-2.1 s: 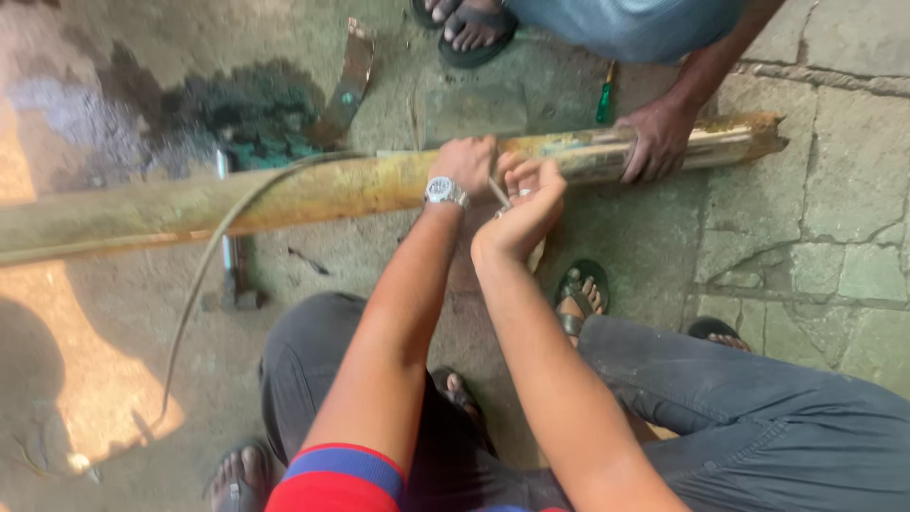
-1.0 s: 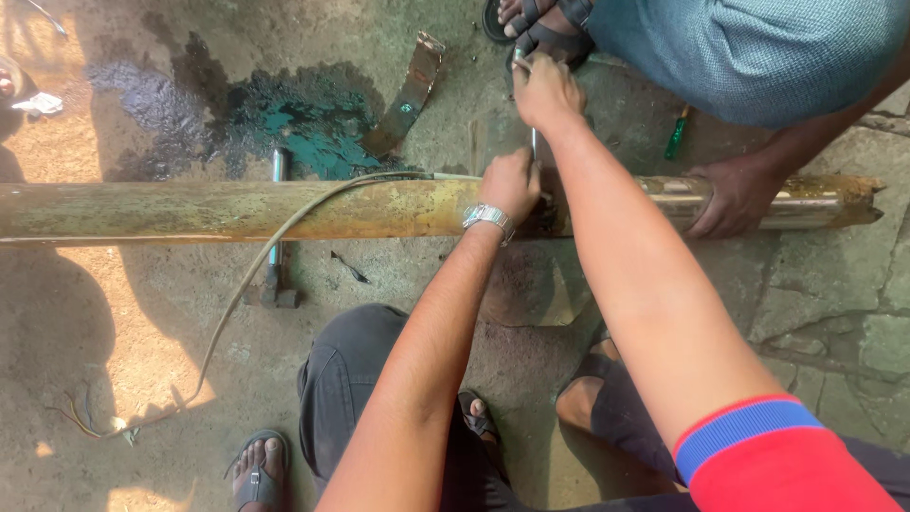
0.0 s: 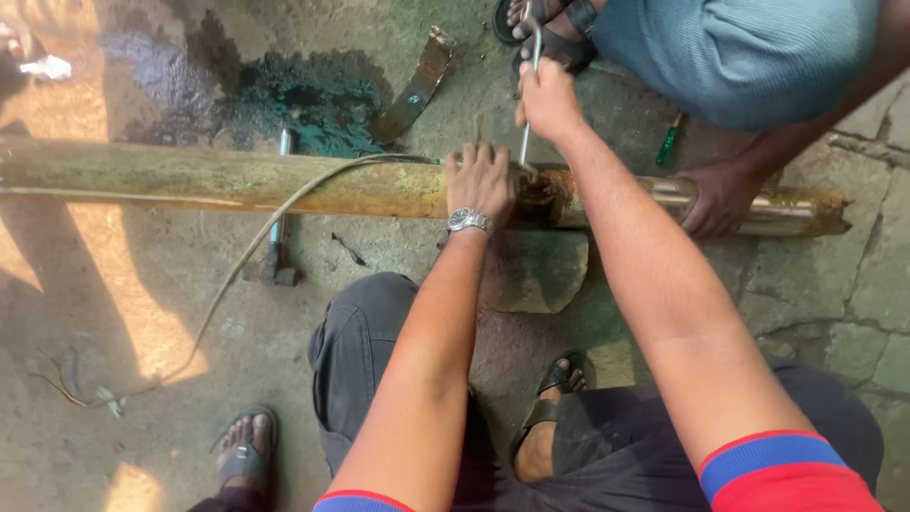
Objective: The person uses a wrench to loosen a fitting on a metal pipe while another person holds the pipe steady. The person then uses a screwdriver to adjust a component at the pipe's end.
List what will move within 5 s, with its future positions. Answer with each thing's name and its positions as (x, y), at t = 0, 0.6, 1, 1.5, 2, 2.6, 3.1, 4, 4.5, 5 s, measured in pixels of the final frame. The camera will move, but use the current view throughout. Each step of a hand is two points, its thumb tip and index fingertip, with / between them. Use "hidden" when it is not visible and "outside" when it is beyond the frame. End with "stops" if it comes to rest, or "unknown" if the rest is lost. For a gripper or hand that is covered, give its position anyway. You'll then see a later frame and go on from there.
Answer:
silver offset ring wrench: (532, 94) (524, 265) (520, 269) (574, 180) (534, 81) (538, 262) (556, 251) (552, 241) (529, 257) (529, 124)
left hand: (505, 171)/(501, 156) (527, 202)/(524, 191) (528, 195)/(525, 181) (514, 192)/(515, 158) (520, 187)/(503, 138) (529, 191)/(522, 183) (531, 196)/(531, 193) (525, 174)/(522, 165) (527, 196)/(531, 185) (502, 185)/(498, 144)
right hand: (520, 57)/(523, 86) (519, 259)/(523, 233) (520, 259)/(523, 240) (562, 171)/(557, 172) (520, 58)/(527, 81) (531, 238)/(534, 223) (542, 228)/(548, 216) (549, 220)/(545, 200) (528, 229)/(534, 209) (523, 98)/(524, 113)

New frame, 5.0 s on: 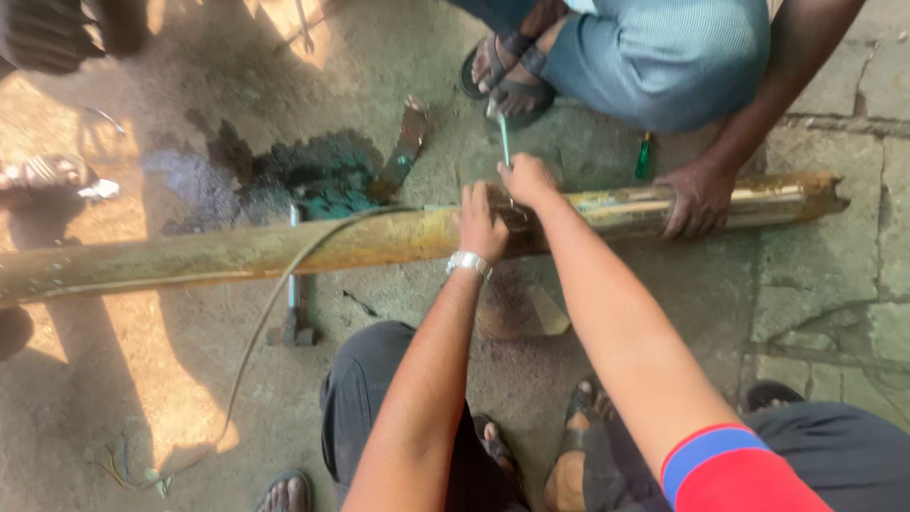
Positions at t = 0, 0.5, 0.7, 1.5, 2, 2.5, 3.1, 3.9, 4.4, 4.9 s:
silver offset ring wrench: (506, 156) (548, 239) (539, 273) (508, 147) (541, 271) (570, 193) (527, 287) (527, 273) (547, 191) (535, 135)
left hand: (497, 216)/(486, 180) (505, 199)/(504, 197) (519, 215)/(519, 205) (497, 206)/(490, 186) (516, 211)/(511, 206) (503, 209)/(502, 199) (519, 216)/(515, 210) (515, 219)/(523, 214) (508, 215)/(518, 210) (498, 196)/(499, 190)
right hand: (495, 135)/(500, 148) (526, 214)/(527, 214) (523, 247)/(525, 235) (486, 141)/(495, 161) (527, 249)/(528, 234) (542, 177)/(542, 184) (520, 263)/(520, 246) (520, 256)/(521, 242) (529, 189)/(524, 190) (515, 147)/(512, 157)

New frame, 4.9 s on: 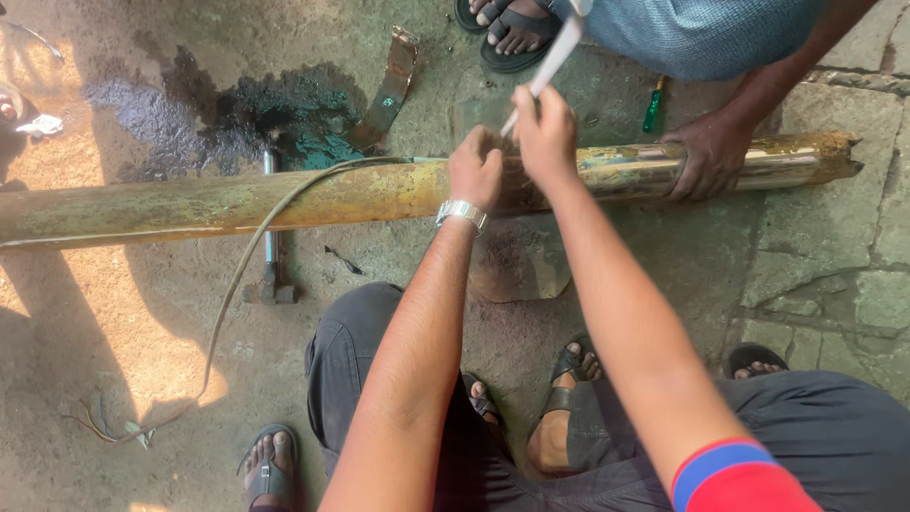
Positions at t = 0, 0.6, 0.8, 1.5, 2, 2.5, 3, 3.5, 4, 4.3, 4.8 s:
silver offset ring wrench: (542, 77) (525, 239) (517, 241) (502, 76) (532, 244) (551, 198) (534, 67) (538, 240) (547, 125) (504, 86) (549, 220)
left hand: (496, 147)/(497, 140) (514, 175)/(512, 175) (515, 174)/(515, 167) (487, 146)/(483, 133) (520, 168)/(521, 158) (507, 160)/(515, 151) (497, 146)/(495, 135) (520, 175)/(520, 166) (496, 166)/(494, 144) (495, 161)/(488, 140) (517, 158)/(518, 153)
right hand: (519, 90)/(514, 102) (516, 213)/(517, 199) (509, 213)/(515, 198) (486, 71)/(485, 92) (519, 211)/(522, 199) (528, 170)/(528, 168) (515, 82)/(517, 93) (522, 203)/(526, 193) (513, 136)/(522, 141) (483, 94)/(502, 101) (531, 193)/(533, 179)

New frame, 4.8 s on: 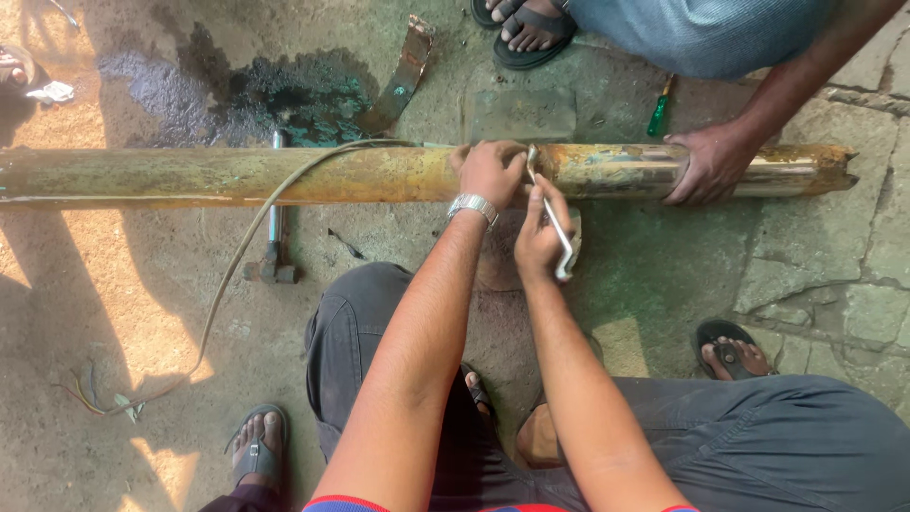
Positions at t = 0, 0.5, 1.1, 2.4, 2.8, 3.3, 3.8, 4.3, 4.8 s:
silver offset ring wrench: (552, 218) (541, 234) (538, 224) (538, 237) (525, 229) (544, 204) (533, 80) (536, 236) (516, 235)
left hand: (524, 155)/(525, 151) (523, 168)/(524, 165) (513, 166)/(525, 165) (523, 162)/(522, 153) (514, 170)/(521, 163) (511, 163)/(521, 155) (500, 149)/(502, 141) (521, 156)/(511, 148) (520, 165)/(518, 156)
right hand: (536, 190)/(539, 177) (528, 205)/(529, 186) (532, 194)/(534, 178) (531, 200)/(530, 179) (526, 194)/(525, 174) (530, 160)/(528, 150) (508, 88)/(511, 110) (522, 201)/(523, 186) (511, 208)/(519, 186)

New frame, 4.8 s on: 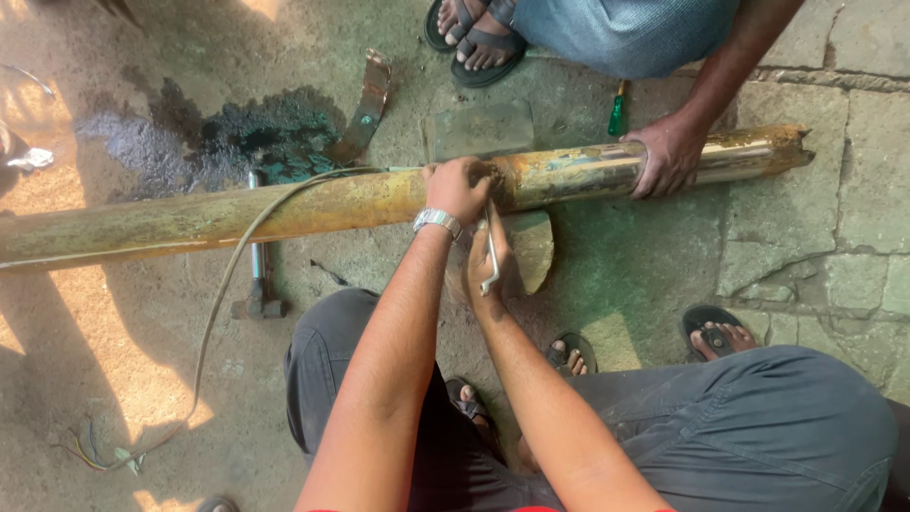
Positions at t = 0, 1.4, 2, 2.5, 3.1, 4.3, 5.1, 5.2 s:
silver offset ring wrench: (491, 247) (480, 97) (508, 104) (582, 152) (604, 163) (593, 173) (578, 170) (577, 172)
left hand: (487, 179)/(485, 171) (478, 187)/(473, 171) (486, 191)/(492, 174) (489, 179)/(490, 166) (485, 177)/(491, 167) (490, 176)/(492, 159) (477, 178)/(486, 158) (482, 166)/(482, 150)
right hand: (481, 221)/(488, 199) (470, 104)/(481, 126) (495, 106)/(512, 128) (571, 168)/(591, 185) (590, 177)/(600, 208) (578, 186)/(591, 215) (568, 187)/(583, 219) (567, 188)/(584, 220)

